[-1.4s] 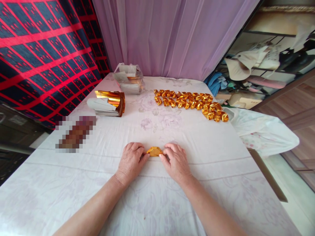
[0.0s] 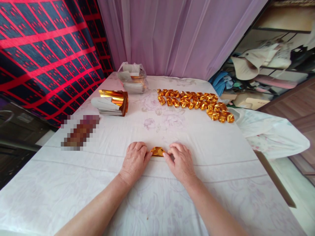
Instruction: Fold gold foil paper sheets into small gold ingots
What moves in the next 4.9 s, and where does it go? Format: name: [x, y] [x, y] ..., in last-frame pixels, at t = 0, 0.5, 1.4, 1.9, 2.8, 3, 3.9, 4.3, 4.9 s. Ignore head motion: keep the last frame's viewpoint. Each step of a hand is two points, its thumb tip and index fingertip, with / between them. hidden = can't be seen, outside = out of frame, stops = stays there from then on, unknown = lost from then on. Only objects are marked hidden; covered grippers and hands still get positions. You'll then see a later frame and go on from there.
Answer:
folded gold foil ingot: [157, 152] [158, 151] [159, 151] [161, 152] [164, 153] [164, 153] [161, 151] [165, 151] [165, 152]
left hand: [151, 152]/[148, 155] [151, 152]/[148, 155] [150, 151]/[146, 156] [153, 155]/[162, 151] [157, 155]/[164, 150] [157, 155]/[164, 150] [155, 151]/[154, 145] [162, 161]/[166, 152] [161, 161]/[166, 150]
right hand: [165, 153]/[168, 156] [166, 151]/[168, 155] [168, 151]/[168, 152] [168, 151]/[168, 152] [169, 154]/[165, 151] [170, 159]/[166, 151] [172, 159]/[169, 153] [172, 160]/[168, 152] [175, 162]/[171, 155]

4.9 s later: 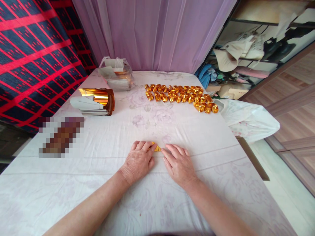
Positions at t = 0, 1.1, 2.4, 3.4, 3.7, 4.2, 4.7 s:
folded gold foil ingot: [156, 147] [154, 147] [149, 147] [144, 150] [146, 149] [147, 148] [149, 148]
left hand: [152, 157]/[157, 146] [150, 149]/[156, 146] [142, 151]/[145, 150] [140, 155]/[142, 153] stops
right hand: [165, 157]/[161, 150] [160, 149]/[159, 149] [155, 146]/[151, 148] [148, 144]/[149, 145] [150, 141]/[150, 143] [151, 148]/[150, 149] [159, 148]/[157, 151]

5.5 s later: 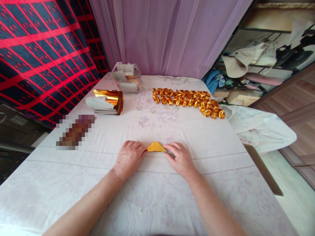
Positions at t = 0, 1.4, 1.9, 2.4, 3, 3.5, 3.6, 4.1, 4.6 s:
folded gold foil ingot: [156, 147] [162, 133] [159, 128] [159, 129] [158, 130] [157, 130] [158, 131] [158, 131] [158, 133]
left hand: [146, 151]/[145, 151] [154, 135]/[154, 137] [151, 129]/[152, 131] [152, 132]/[150, 130] [151, 131]/[151, 130] [150, 132]/[152, 130] [150, 132]/[153, 130] [150, 131]/[152, 132] [149, 132]/[150, 135]
right hand: [166, 152]/[162, 147] [169, 134]/[168, 132] [167, 132]/[165, 130] [167, 132]/[165, 130] [167, 133]/[163, 131] [165, 132]/[163, 133] [166, 132]/[164, 131] [167, 132]/[165, 136] [167, 133]/[165, 139]

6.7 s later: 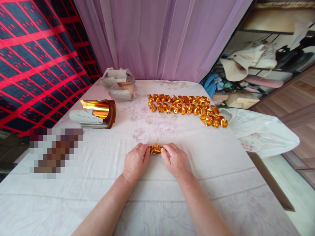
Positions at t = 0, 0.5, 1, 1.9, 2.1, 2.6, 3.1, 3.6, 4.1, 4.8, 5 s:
folded gold foil ingot: [156, 149] [156, 151] [156, 150] [156, 151] [156, 150] [156, 150] [156, 151] [157, 150] [157, 150] [157, 147] [170, 137]
right hand: [164, 148]/[162, 151] [165, 148]/[164, 155] [165, 150]/[163, 154] [165, 151]/[166, 158] [165, 149]/[166, 157] [166, 149]/[166, 158] [166, 149]/[167, 160] [165, 149]/[168, 160] [165, 149]/[168, 157] [169, 148]/[170, 156] [180, 141]/[179, 148]

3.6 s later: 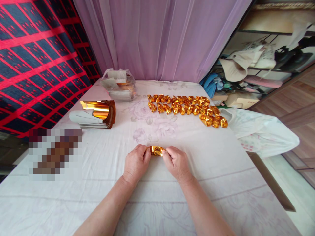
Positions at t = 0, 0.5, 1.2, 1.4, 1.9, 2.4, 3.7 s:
folded gold foil ingot: [157, 151] [157, 151] [157, 147] [170, 138] [196, 121] [199, 121] [199, 122]
left hand: [147, 149]/[147, 155] [147, 149]/[147, 155] [149, 147]/[147, 154] [145, 144]/[143, 154] stops
right hand: [165, 150]/[168, 161] [165, 150]/[168, 158] [169, 149]/[170, 157] [180, 141]/[179, 149] [203, 127]/[200, 131] [200, 127]/[199, 130] [184, 139]/[183, 143]

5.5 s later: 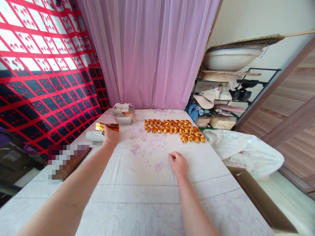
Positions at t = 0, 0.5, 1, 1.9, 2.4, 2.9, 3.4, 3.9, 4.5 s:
gold foil sheet with white back: [110, 127] [128, 135] [147, 157] [144, 156] [140, 157] [141, 162] [141, 168] [142, 174] [143, 167]
left hand: [120, 133]/[120, 133] [128, 144]/[131, 146] [144, 166]/[145, 169] [138, 164]/[140, 161] [124, 151]/[131, 154] [136, 151]/[136, 149] [136, 161]/[138, 154] [141, 176]/[147, 173] [131, 167]/[138, 159]
right hand: [170, 154]/[170, 158] [170, 155]/[170, 159] [163, 157]/[162, 158] [160, 157]/[158, 158] [159, 161]/[155, 159] [158, 168]/[150, 167] [156, 175]/[149, 176] [156, 181]/[149, 181] [154, 167]/[155, 173]

